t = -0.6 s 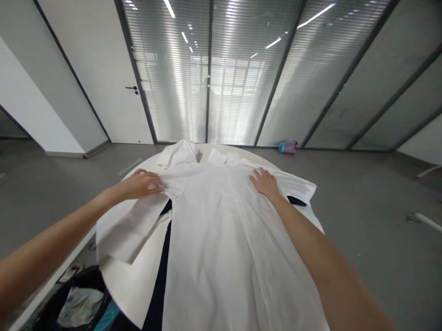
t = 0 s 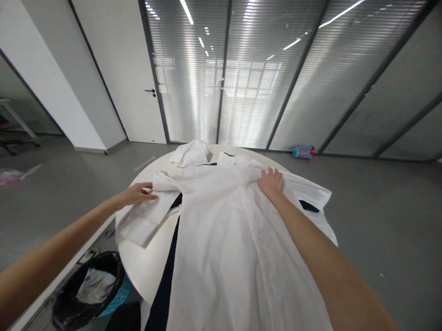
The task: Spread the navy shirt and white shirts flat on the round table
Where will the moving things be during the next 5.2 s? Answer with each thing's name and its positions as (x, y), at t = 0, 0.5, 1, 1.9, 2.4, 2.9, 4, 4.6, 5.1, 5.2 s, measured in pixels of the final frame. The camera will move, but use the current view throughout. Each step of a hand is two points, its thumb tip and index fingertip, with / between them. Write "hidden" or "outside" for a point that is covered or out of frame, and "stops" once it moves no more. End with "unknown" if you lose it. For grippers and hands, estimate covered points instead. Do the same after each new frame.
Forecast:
white button-up shirt: (235, 232) (234, 226) (231, 226) (231, 216) (231, 216) (231, 216) (231, 216) (228, 211) (226, 215) (226, 216)
white button-up shirt: (191, 154) (191, 154) (191, 154) (191, 154) (197, 151) (176, 130) (231, 161) (240, 172) stops
left hand: (160, 196)/(155, 185) (111, 176)/(118, 165) (75, 248)/(82, 251) (204, 192)/(204, 180) (198, 159)/(183, 146) (176, 142)/(165, 136) (224, 158)/(217, 147) (173, 233)/(175, 203) (160, 240)/(164, 237) (158, 240)/(162, 237)
right hand: (257, 176)/(258, 171) (218, 171)/(223, 163) (218, 171)/(222, 163) (226, 168)/(233, 163) (226, 168)/(233, 163) (223, 192)/(232, 180) (240, 156)/(236, 159) (298, 258)/(296, 244) (319, 265)/(316, 260) (322, 264)/(320, 265)

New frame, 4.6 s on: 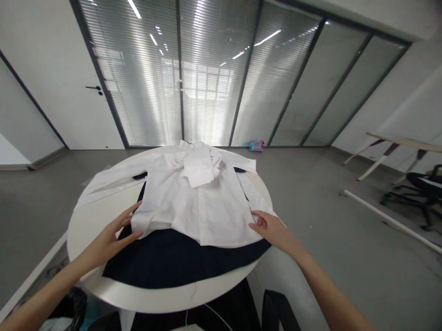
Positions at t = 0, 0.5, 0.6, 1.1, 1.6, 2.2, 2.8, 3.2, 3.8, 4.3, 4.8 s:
white button-up shirt: (195, 202) (195, 206) (196, 207) (197, 210) (191, 225) stops
white button-up shirt: (200, 164) (200, 164) (200, 164) (200, 164) (201, 163) (203, 172) (209, 173) (185, 171) (192, 205) (198, 202) (209, 194)
left hand: (143, 232)/(142, 204) (129, 242)/(132, 240) (126, 243)/(130, 241) (126, 233)/(127, 226) (201, 179)/(191, 160) (211, 189)/(208, 186) (190, 163)/(191, 151) (154, 155)/(153, 137) (171, 211)/(170, 190) (171, 204)/(178, 194) (189, 211)/(182, 181)
right hand: (250, 223)/(249, 214) (264, 224)/(262, 222) (265, 223)/(265, 225) (272, 216)/(270, 212) (206, 183)/(205, 179) (217, 172)/(219, 173) (316, 181)/(305, 188) (299, 185)/(296, 187) (223, 179)/(221, 183) (224, 189)/(217, 174) (238, 176)/(239, 179)

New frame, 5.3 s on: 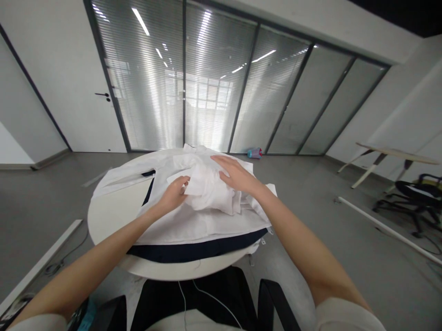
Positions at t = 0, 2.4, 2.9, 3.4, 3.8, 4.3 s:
white button-up shirt: (209, 186) (219, 138) (190, 200) (191, 196) (196, 176) (187, 199)

